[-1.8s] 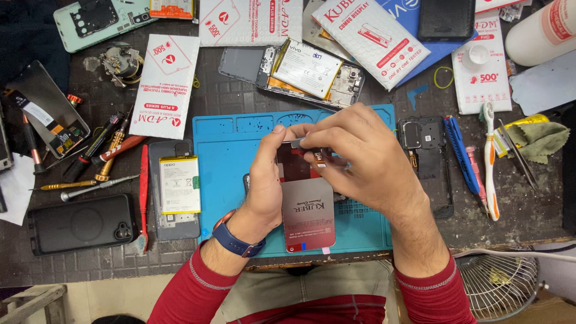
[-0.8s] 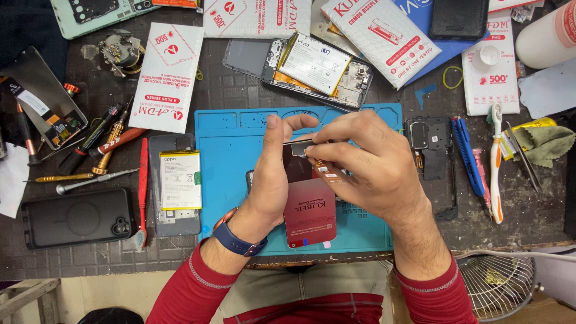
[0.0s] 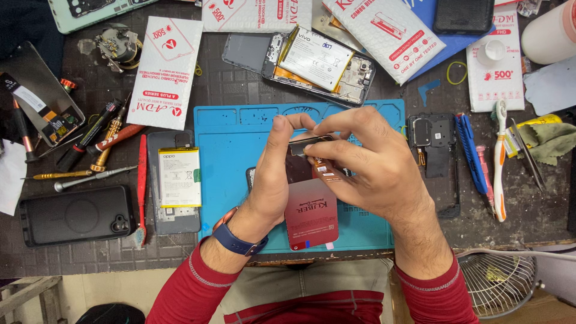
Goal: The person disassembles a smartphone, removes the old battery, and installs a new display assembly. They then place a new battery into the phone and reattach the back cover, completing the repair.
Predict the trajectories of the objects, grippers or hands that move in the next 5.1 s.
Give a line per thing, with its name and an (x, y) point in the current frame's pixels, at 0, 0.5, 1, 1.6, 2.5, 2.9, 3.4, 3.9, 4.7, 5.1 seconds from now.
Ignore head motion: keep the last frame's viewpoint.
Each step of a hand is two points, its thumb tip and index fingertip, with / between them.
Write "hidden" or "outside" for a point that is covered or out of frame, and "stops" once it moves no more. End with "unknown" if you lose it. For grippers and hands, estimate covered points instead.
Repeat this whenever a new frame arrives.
Kuber display assembly with orange flex cable: (311, 196) (309, 192) (304, 190) (290, 157) (348, 111) (382, 90) (414, 113) (515, 76) (404, 78) (325, 121)
black phone chassis with exposed circuit board: (251, 177) (251, 177) (251, 177) (251, 177) (251, 177) (251, 177) (251, 177) (316, 178) (300, 152) (256, 122)
left hand: (275, 122)/(313, 127) (280, 120)/(306, 123) (292, 137)/(301, 116) (255, 115)/(259, 101) (279, 115)/(281, 95) (301, 127)/(301, 118) (317, 146)/(318, 117) (329, 208)/(321, 154) (305, 120)/(328, 116) (189, 107)/(258, 77)
right hand: (318, 163)/(314, 150) (323, 161)/(306, 148) (330, 169)/(310, 163) (323, 178)/(335, 123) (389, 98)/(407, 82) (449, 124)/(421, 46) (356, 194)/(353, 82) (471, 167)/(457, 36) (405, 161)/(413, 61) (338, 165)/(341, 103)

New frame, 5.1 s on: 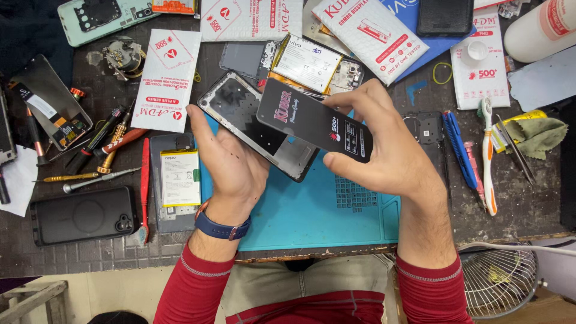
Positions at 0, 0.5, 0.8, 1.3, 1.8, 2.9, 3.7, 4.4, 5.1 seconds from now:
Kuber display assembly with orange flex cable: (315, 121) (310, 133) (310, 130) (309, 124) (319, 126) (277, 121) (275, 125) (270, 126) (267, 124)
black phone chassis with exposed circuit board: (252, 124) (246, 115) (247, 114) (248, 115) (252, 114) (262, 142) (262, 146) (257, 148) (253, 147)
left hand: (188, 110)/(253, 82) (181, 111)/(239, 79) (184, 111)/(239, 76) (190, 115)/(243, 78) (181, 116)/(232, 74) (211, 116)/(268, 83) (208, 124)/(272, 83) (204, 125)/(264, 79) (201, 128)/(263, 83)
right hand: (328, 161)/(330, 103) (327, 169)/(326, 117) (325, 166)/(327, 114) (325, 164)/(326, 111) (336, 163)/(332, 110) (283, 169)/(302, 101) (271, 180)/(297, 112) (269, 176)/(296, 114) (266, 177)/(284, 117)

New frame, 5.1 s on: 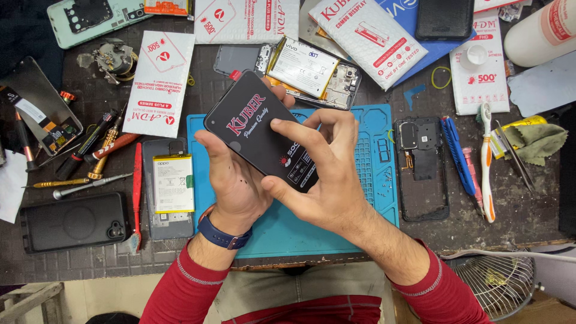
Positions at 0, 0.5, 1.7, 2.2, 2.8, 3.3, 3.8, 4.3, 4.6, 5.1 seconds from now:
black phone chassis with exposed circuit board: (246, 158) (246, 156) (251, 134) (241, 134) (250, 137) (271, 147) (274, 147) stops
left hand: (192, 137)/(258, 88) (188, 127)/(247, 85) (165, 127)/(242, 79) (165, 119)/(237, 81) (180, 115)/(255, 82) (212, 121)/(278, 91) (222, 134)/(280, 104) (227, 135)/(282, 104) stops
right hand: (261, 185)/(279, 124) (264, 203)/(270, 124) (290, 155)/(276, 141) (289, 204)/(278, 171) (284, 204)/(291, 186) (280, 166)/(302, 138) (282, 162)/(283, 145) (281, 163)/(285, 145) (281, 163)/(281, 146) (280, 160)/(281, 142)

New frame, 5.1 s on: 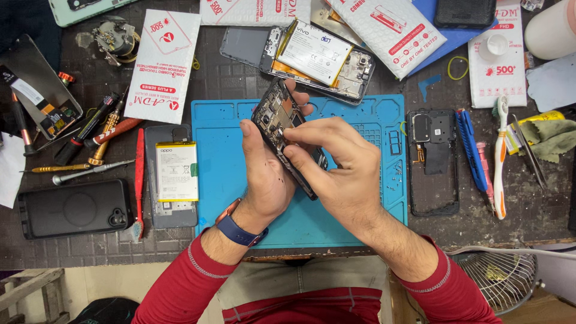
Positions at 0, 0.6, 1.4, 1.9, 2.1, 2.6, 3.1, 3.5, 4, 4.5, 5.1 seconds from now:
black phone chassis with exposed circuit board: (284, 131) (282, 131) (285, 150) (290, 157) (289, 157) (295, 162) (303, 174) (300, 175) (302, 179) (303, 174) (301, 143)
left hand: (238, 122)/(290, 90) (242, 125)/(289, 92) (220, 104)/(296, 100) (231, 104)/(297, 86) (233, 102)/(296, 85) (247, 111)/(314, 107) (284, 144)/(335, 131) (285, 143)/(331, 136) (287, 145)/(334, 137) (279, 146)/(336, 138) (264, 102)/(313, 100)
right hand: (290, 149)/(292, 131) (290, 150)/(290, 135) (309, 145)/(289, 133) (305, 151)/(279, 142) (302, 152)/(280, 139) (336, 128)/(325, 113) (351, 135)/(340, 109) (348, 139)/(337, 113) (351, 138)/(335, 106) (408, 129)/(366, 88) (157, 223)/(164, 198)

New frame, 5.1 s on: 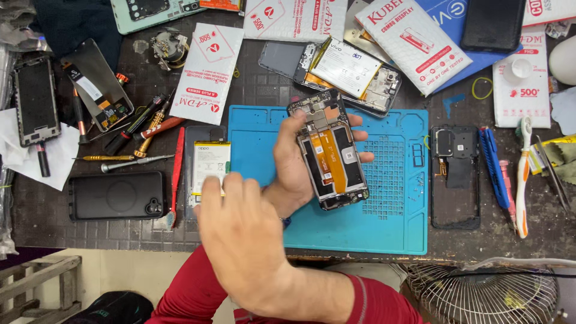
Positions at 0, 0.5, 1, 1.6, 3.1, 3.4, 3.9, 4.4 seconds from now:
black phone chassis with exposed circuit board: (328, 149) (335, 157) (339, 158) (346, 154) (342, 165) (343, 164) (362, 155) (370, 154)
white Oppo battery with yellow edges: (212, 164) (212, 164) (201, 153) (279, 209) (345, 180) (346, 178) (361, 171) (367, 170)
left hand: (297, 111)/(341, 111) (314, 119)/(359, 121) (319, 119)/(363, 122) (329, 126)/(363, 133) (336, 161)/(371, 132) (336, 160)/(369, 130) (357, 150)/(373, 117) (363, 147)/(383, 134)
right hand: (199, 214)/(208, 191) (226, 178)/(230, 172) (207, 184)/(209, 172) (309, 198)/(315, 202) (360, 176)/(371, 166) (360, 174)/(371, 167) (366, 187)/(389, 160) (374, 182)/(395, 160)

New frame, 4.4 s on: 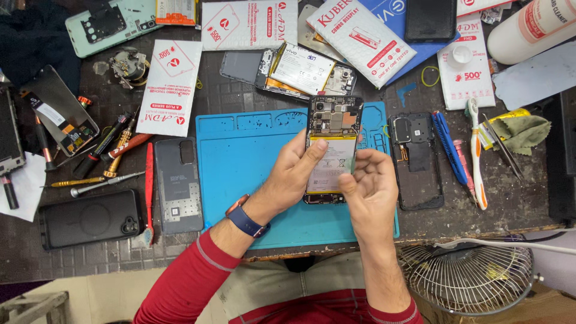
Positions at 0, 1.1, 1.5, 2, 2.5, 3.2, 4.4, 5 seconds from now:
black phone chassis with exposed circuit board: (331, 149) (339, 164) (337, 164) (339, 165) (343, 167) (339, 168) (334, 163) (334, 175)
white Oppo battery with yellow edges: (330, 165) (335, 180) (333, 180) (335, 181) (337, 185) (334, 185) (332, 178) (344, 189)
left hand: (322, 143)/(341, 129) (335, 162)/(348, 148) (335, 162)/(347, 148) (335, 162)/(348, 148) (337, 166)/(349, 153) (336, 166)/(349, 151) (330, 160)/(343, 144) (312, 171)/(328, 121)
right hand: (339, 175)/(357, 152) (353, 156)/(366, 142) (358, 154)/(364, 144) (356, 154)/(362, 145) (357, 158)/(364, 150) (356, 158)/(363, 148) (349, 163)/(368, 141) (360, 178)/(330, 173)

